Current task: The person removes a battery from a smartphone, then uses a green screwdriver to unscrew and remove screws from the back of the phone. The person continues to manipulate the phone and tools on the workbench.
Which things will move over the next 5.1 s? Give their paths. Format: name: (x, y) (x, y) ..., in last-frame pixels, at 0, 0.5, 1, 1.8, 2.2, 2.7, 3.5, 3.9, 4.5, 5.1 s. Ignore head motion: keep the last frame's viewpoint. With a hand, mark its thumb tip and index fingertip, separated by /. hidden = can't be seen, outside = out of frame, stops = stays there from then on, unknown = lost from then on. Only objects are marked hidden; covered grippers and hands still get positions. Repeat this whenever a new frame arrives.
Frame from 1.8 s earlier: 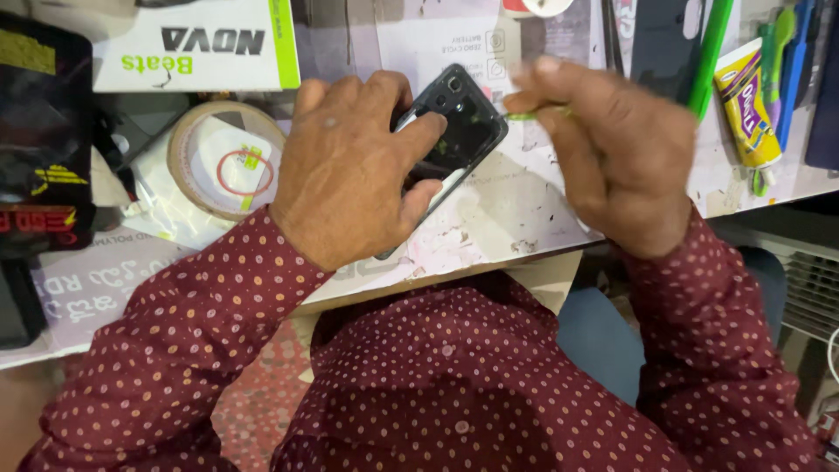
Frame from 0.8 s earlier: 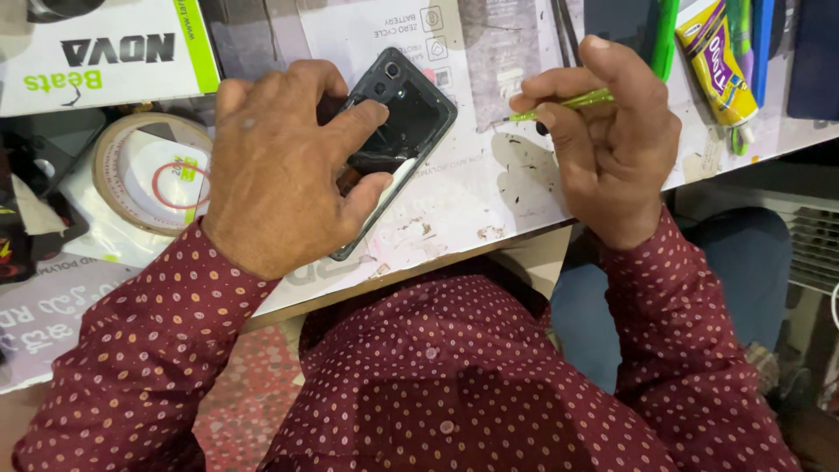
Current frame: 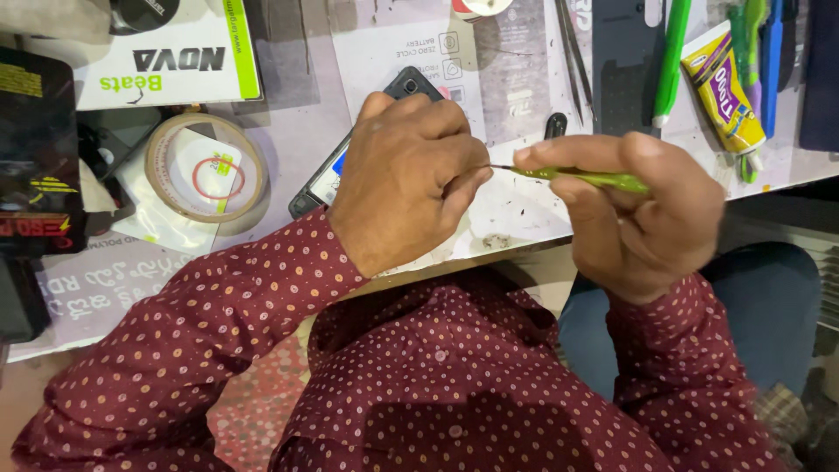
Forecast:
green precision screwdriver: (579, 177) (612, 189) (615, 185) (578, 176) (555, 164) (511, 107) (496, 99) (478, 87) (461, 93) (459, 92)
left hand: (489, 172)/(479, 169) (495, 180)/(481, 185) (496, 183)/(482, 185) (470, 177)/(451, 184) (456, 173)/(444, 159) (412, 198)/(399, 134) (412, 200)/(398, 137) (411, 202)/(396, 136) (411, 203)/(396, 133) (412, 202)/(399, 127)
right hand: (573, 176)/(644, 125) (606, 194)/(725, 136) (610, 192)/(727, 139) (561, 176)/(658, 120) (544, 163)/(627, 105) (504, 109)/(539, 49) (494, 102)/(518, 46) (469, 98)/(484, 36) (477, 94)/(469, 44) (477, 93)/(466, 43)

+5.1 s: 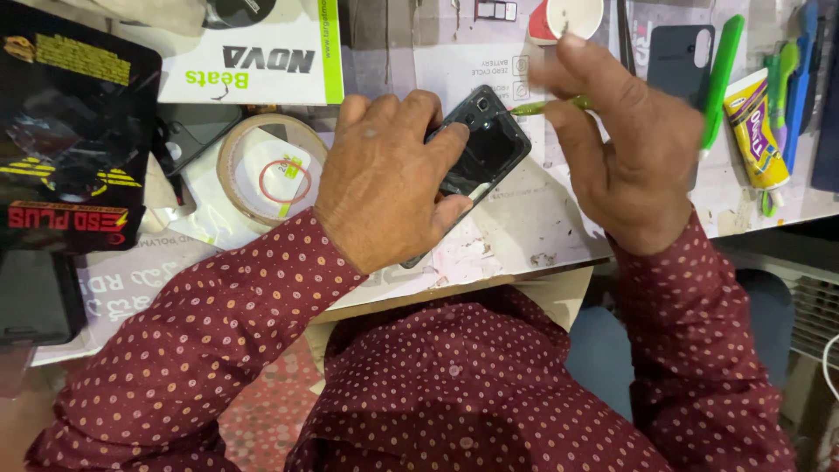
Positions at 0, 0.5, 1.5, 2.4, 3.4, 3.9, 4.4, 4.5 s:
green precision screwdriver: (548, 106) (554, 105) (663, 138) (614, 206) (600, 200) (591, 173) (537, 109) (537, 107)
left hand: (465, 210)/(460, 135) (462, 209)/(459, 136) (471, 205)/(472, 133) (483, 201)/(475, 177) (484, 200)/(478, 196) (464, 193)/(457, 146) (446, 190)/(433, 155) (446, 191)/(432, 156)
right hand: (558, 107)/(575, 60) (550, 99)/(573, 48) (640, 128)/(712, 84) (627, 194)/(711, 162) (606, 196)/(694, 149) (593, 165)/(674, 112) (537, 104)/(576, 50) (537, 105)/(578, 49)

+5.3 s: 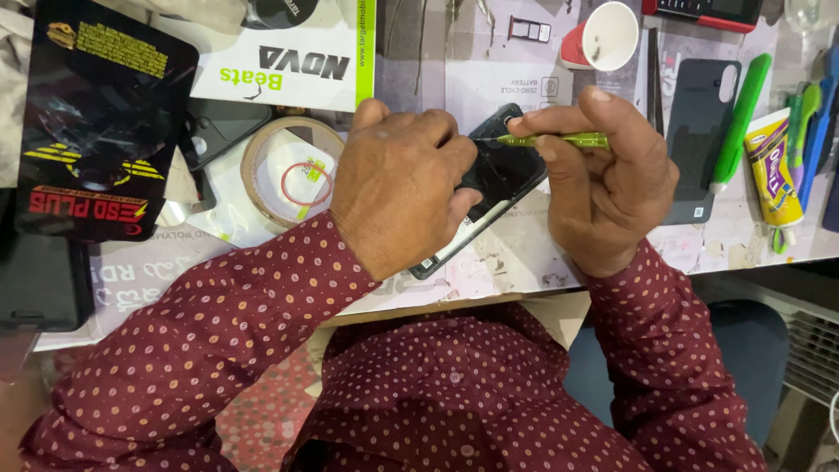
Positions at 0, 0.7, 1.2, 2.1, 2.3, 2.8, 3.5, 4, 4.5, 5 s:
green precision screwdriver: (551, 140) (520, 143) (519, 146) (522, 145) (520, 144) (525, 142) (659, 188) (641, 221) stops
left hand: (472, 203)/(460, 166) (473, 203)/(462, 168) (471, 203)/(463, 168) (471, 204)/(462, 169) (469, 204)/(460, 169) (472, 200)/(462, 165) (480, 190)/(483, 156) (513, 221)/(511, 196) (510, 223)/(506, 219) (518, 231)/(504, 222)
right hand: (546, 137)/(593, 88) (524, 139)/(552, 94) (521, 136)/(538, 95) (509, 144)/(533, 87) (521, 137)/(536, 91) (516, 132)/(530, 94) (650, 179)/(699, 149) (649, 217)/(748, 170) (643, 218)/(736, 177) (639, 222)/(747, 173)

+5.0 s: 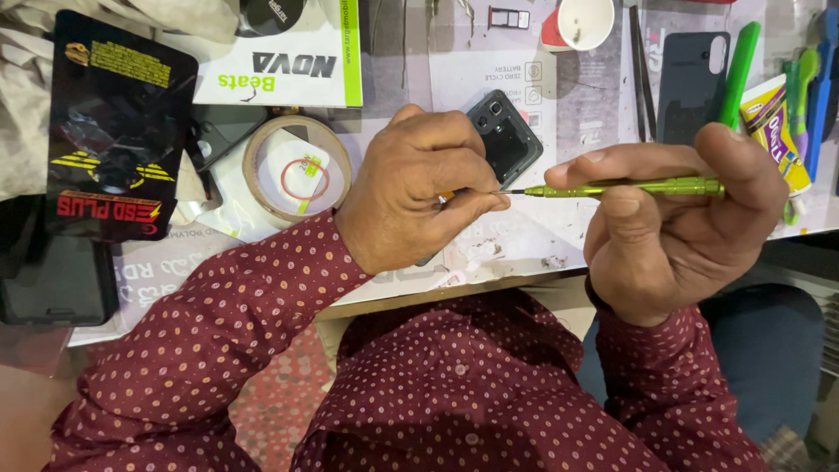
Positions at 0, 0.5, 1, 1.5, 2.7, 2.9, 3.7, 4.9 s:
green precision screwdriver: (619, 189) (614, 198) (557, 147) (540, 144) (504, 141) (505, 142) (496, 145) (631, 186)
left hand: (505, 209)/(490, 200) (501, 205)/(485, 190) (456, 192)/(441, 148) (454, 193)/(436, 148) (451, 191)/(438, 142) (452, 191)/(439, 143) (450, 191)/(432, 150) (482, 181)/(474, 172)
right hand: (622, 192)/(721, 132) (615, 198)/(712, 142) (555, 145)/(603, 100) (541, 142)/(580, 94) (509, 136)/(514, 92) (511, 145)/(512, 101) (493, 138)/(501, 100) (635, 174)/(686, 138)

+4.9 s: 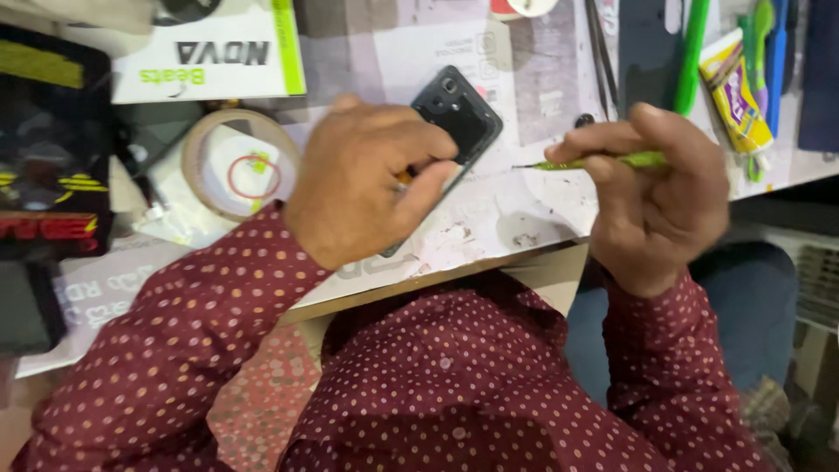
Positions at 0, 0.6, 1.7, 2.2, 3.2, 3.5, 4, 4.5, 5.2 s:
green precision screwdriver: (596, 163) (571, 179) (578, 175) (584, 180) (578, 144) (545, 111) (527, 100) (518, 101) (499, 102)
left hand: (448, 170)/(439, 162) (458, 193)/(458, 185) (459, 195)/(459, 186) (464, 196)/(453, 186) (452, 183)/(440, 133) (439, 191)/(426, 134) stops
right hand: (601, 151)/(644, 108) (593, 177)/(659, 124) (600, 175)/(672, 115) (607, 183)/(685, 120) (580, 135)/(643, 86) (544, 107)/(589, 62) (525, 96)/(561, 49) (515, 94)/(547, 44) (504, 95)/(514, 38)

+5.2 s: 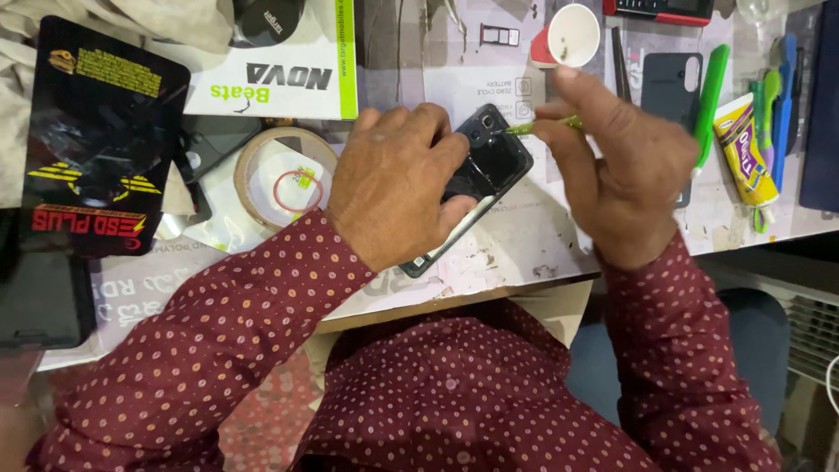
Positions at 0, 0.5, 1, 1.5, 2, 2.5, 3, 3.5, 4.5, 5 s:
green precision screwdriver: (543, 126) (543, 125) (541, 127) (546, 125) (689, 188) (658, 175) (581, 210) (591, 205) (548, 110) (537, 111)
left hand: (467, 208)/(458, 152) (464, 205)/(459, 150) (464, 204)/(460, 147) (465, 206)/(460, 150) (477, 197)/(474, 143) (478, 173)/(478, 154) (492, 209)/(476, 189) (488, 203)/(475, 200) (463, 196)/(455, 139) (462, 194)/(451, 138)
right hand: (545, 120)/(567, 69) (542, 111)/(562, 72) (534, 119)/(554, 75) (540, 116)/(557, 80) (680, 175)/(745, 135) (650, 163)/(698, 129) (579, 209)/(631, 166) (584, 200)/(670, 148) (538, 106)/(590, 50) (530, 107)/(574, 53)

